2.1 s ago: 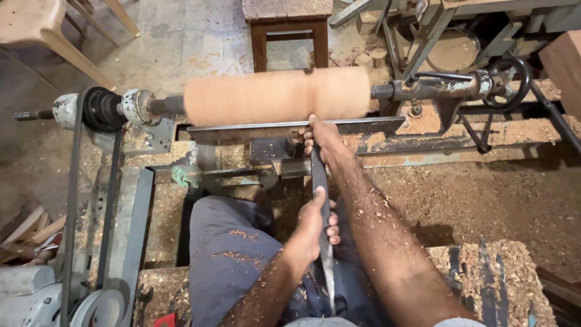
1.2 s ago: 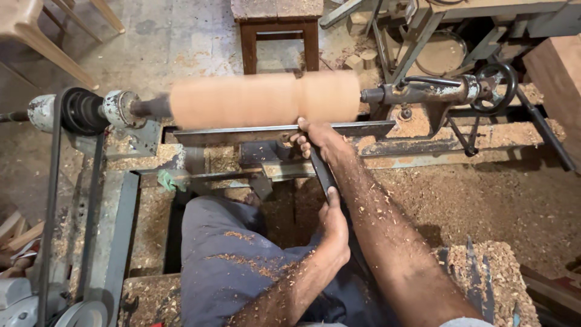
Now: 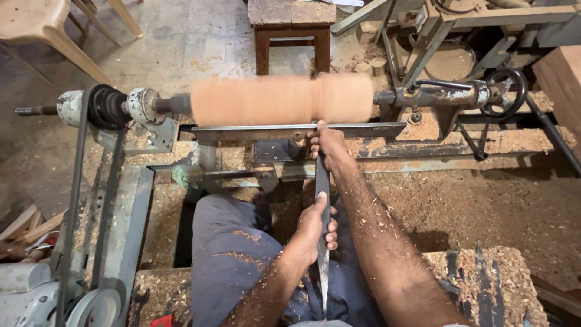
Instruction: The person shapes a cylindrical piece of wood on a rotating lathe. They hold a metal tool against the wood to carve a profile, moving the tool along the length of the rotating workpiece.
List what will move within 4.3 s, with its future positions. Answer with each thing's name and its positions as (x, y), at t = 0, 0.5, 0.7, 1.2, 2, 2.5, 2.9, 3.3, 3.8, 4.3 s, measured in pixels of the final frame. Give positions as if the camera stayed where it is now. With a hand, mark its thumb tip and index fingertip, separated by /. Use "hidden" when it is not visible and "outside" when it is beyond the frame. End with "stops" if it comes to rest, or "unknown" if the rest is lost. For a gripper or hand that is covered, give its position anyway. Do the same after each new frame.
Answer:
flat steel chisel with pointed tang: (322, 216) (327, 211) (331, 210) (345, 199) (324, 208) (329, 204) (340, 188) (370, 247) (403, 314) (408, 297)
left hand: (321, 194)/(332, 213) (325, 190)/(336, 209) (328, 189)/(341, 207) (343, 186)/(360, 191) (322, 187)/(334, 205) (328, 189)/(340, 208) (339, 188)/(360, 192) (379, 208)/(386, 208) (348, 230)/(353, 234) (348, 225)/(353, 230)
right hand: (321, 121)/(311, 136) (318, 119)/(310, 133) (317, 118)/(309, 133) (311, 118)/(308, 135) (314, 116)/(307, 132) (313, 118)/(306, 132) (303, 118)/(301, 132) (373, 162)/(372, 158) (407, 256)/(399, 263) (447, 299)/(461, 302)

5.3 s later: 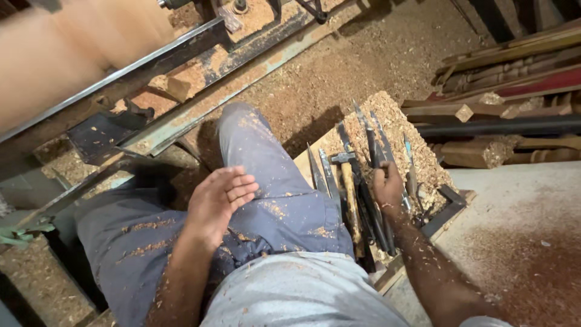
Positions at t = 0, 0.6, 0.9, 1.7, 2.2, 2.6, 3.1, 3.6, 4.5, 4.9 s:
long round steel gouge: (380, 189) (245, 106) (226, 143) (224, 150) (224, 150) (223, 147) (219, 152) (215, 160) stops
left hand: (229, 170)/(240, 171) (267, 146)/(284, 149) (239, 156)/(252, 165) (225, 158)/(246, 168) (222, 157)/(244, 177) (222, 154)/(246, 168) (224, 160)/(242, 165) (231, 156)/(243, 180) (238, 156)/(254, 173) (236, 161)/(239, 185)
right hand: (376, 166)/(378, 165) outside/(197, 34) (179, 41)/(178, 66) (172, 54)/(183, 88) (178, 54)/(185, 90) (177, 54)/(189, 88) (166, 56)/(179, 93) (142, 68)/(154, 101) (157, 61)/(169, 97) (154, 61)/(166, 99)

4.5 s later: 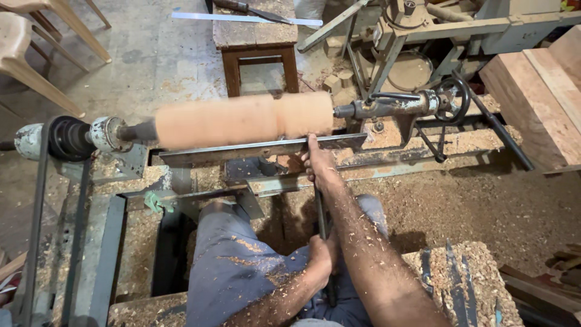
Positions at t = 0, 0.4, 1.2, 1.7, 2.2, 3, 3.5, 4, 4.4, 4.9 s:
long round steel gouge: (321, 218) (320, 217) (315, 217) (317, 218) (312, 218) (314, 218) (325, 217) (346, 215) (348, 215) (341, 219)
left hand: (336, 224)/(343, 244) (333, 228)/(328, 249) (328, 227)/(334, 243) (331, 226)/(335, 248) (327, 229)/(328, 250) (329, 227)/(333, 246) (342, 225)/(342, 246) (363, 230)/(372, 240) (366, 230)/(371, 243) (349, 228)/(359, 231)
right hand: (313, 134)/(307, 159) (310, 134)/(303, 160) (300, 134)/(297, 159) (305, 136)/(301, 161) (294, 135)/(291, 162) (298, 135)/(294, 160) (317, 133)/(311, 158) (324, 130)/(320, 155) (336, 129)/(328, 155) (322, 130)/(317, 154)

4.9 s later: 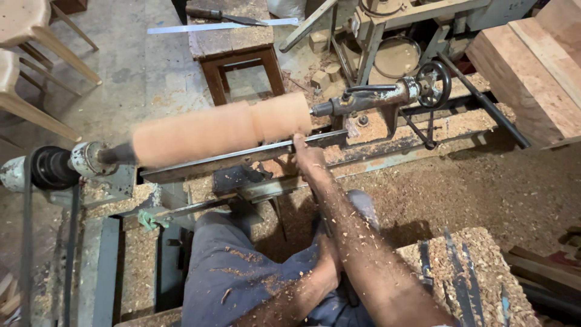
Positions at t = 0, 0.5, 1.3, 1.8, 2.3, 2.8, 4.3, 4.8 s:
long round steel gouge: (326, 221) (326, 219) (321, 222) (322, 220) (323, 216) (318, 218) (322, 214) (314, 218)
left hand: (335, 228)/(347, 230) (347, 228)/(349, 232) (344, 229)/(348, 239) (342, 227)/(346, 237) (338, 227)/(344, 239) (338, 225)/(344, 241) (337, 220)/(339, 231) (330, 225)/(334, 240)
right hand: (296, 134)/(295, 158) (303, 133)/(300, 160) (293, 133)/(297, 156) (298, 134)/(297, 159) (307, 129)/(304, 155) (299, 132)/(297, 158) (305, 128)/(304, 154) (293, 132)/(292, 157)

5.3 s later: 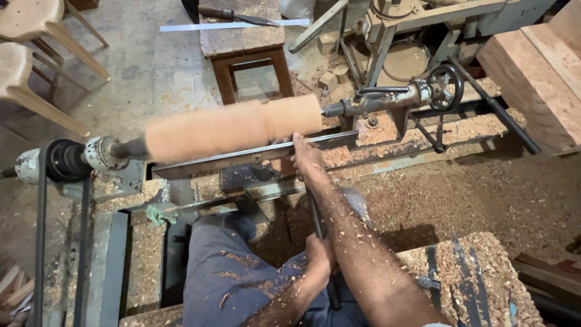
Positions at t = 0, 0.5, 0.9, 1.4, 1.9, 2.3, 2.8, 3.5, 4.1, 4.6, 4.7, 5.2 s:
long round steel gouge: (317, 221) (308, 222) (305, 224) (306, 222) (302, 221) (302, 221) (304, 221) (305, 221) (298, 221) (306, 220) stops
left hand: (334, 224)/(339, 240) (327, 230)/(333, 245) (320, 229)/(324, 243) (322, 230)/(325, 242) (316, 227)/(320, 243) (317, 228)/(321, 243) (318, 230)/(320, 244) (320, 228)/(322, 244) (313, 230)/(315, 245) (322, 229)/(323, 240) stops
right hand: (295, 134)/(294, 160) (284, 138)/(283, 158) (284, 138)/(284, 159) (287, 135)/(288, 160) (281, 137)/(283, 163) (281, 136)/(282, 162) (284, 136)/(284, 161) (286, 136)/(287, 160) (281, 134)/(279, 162) (288, 133)/(290, 140) (292, 132)/(295, 150) (298, 133)/(298, 153)

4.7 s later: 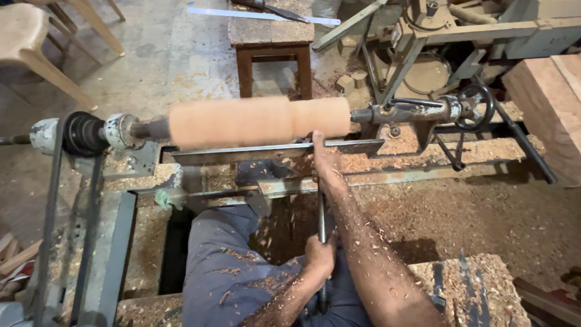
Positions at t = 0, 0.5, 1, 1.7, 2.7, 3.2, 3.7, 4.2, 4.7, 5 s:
long round steel gouge: (321, 221) (326, 222) (318, 222) (311, 221) (325, 221) (317, 221) (310, 223) stops
left hand: (336, 233)/(335, 243) (340, 234)/(338, 248) (332, 234)/(332, 248) (325, 235)/(321, 247) (321, 220)/(332, 242) (310, 220)/(324, 241) (300, 221)/(315, 242) (293, 221)/(306, 246) (292, 220)/(304, 250) (297, 220)/(311, 243)
right hand: (317, 131)/(315, 150) (323, 133)/(319, 153) (309, 133)/(312, 152) (305, 135)/(303, 157) (324, 137)/(317, 157) (314, 137)/(314, 151) (305, 139)/(307, 142) (294, 143)/(301, 150) (294, 142)/(293, 154) (306, 137)/(304, 149)

